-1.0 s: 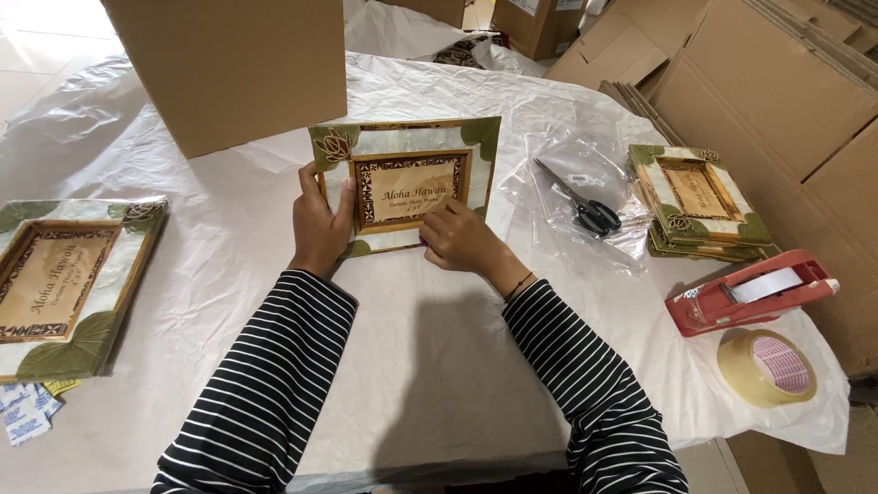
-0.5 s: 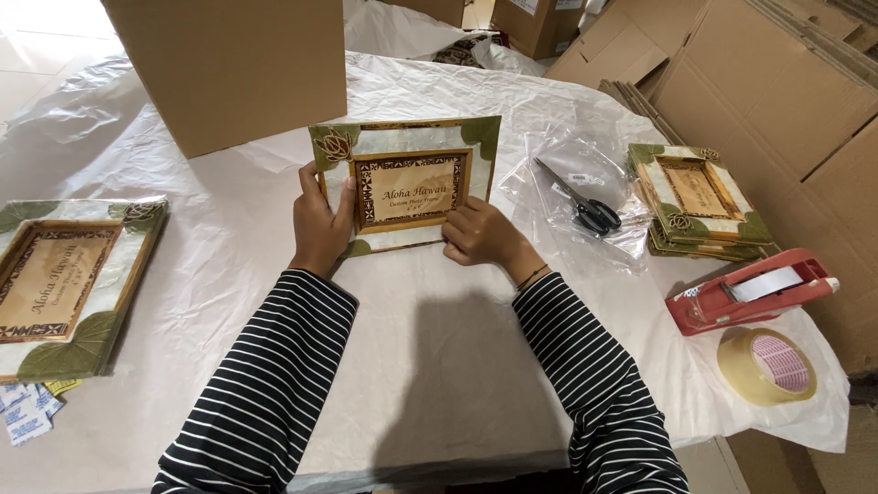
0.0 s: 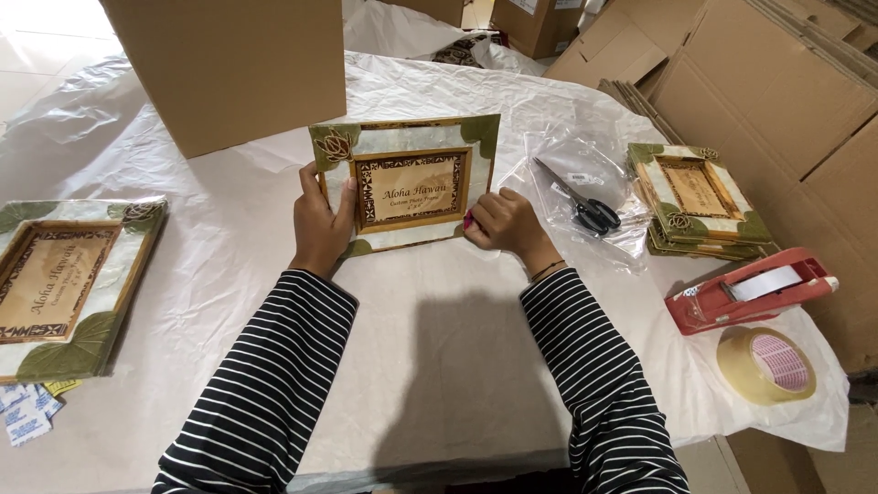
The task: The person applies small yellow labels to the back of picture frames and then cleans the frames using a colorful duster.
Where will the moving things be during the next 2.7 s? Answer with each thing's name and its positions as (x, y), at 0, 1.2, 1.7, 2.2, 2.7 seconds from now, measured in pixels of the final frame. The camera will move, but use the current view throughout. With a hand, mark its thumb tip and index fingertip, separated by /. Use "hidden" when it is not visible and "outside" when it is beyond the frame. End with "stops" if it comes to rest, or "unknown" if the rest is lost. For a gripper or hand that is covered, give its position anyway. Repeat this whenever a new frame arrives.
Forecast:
green and white Aloha Hawaii picture frame: (407, 187) (406, 185) (405, 182) (402, 198) (399, 237)
small colorful duster: (469, 220) (493, 205) (507, 189) (521, 199) (560, 203)
left hand: (353, 180)/(330, 163) (352, 179)/(329, 163) (352, 176)/(331, 162) (320, 182)/(316, 179) (327, 221)/(316, 215)
right hand: (474, 218)/(480, 220) (491, 203)/(499, 207) (505, 185)/(507, 190) (504, 202)/(510, 198) (543, 203)/(566, 191)

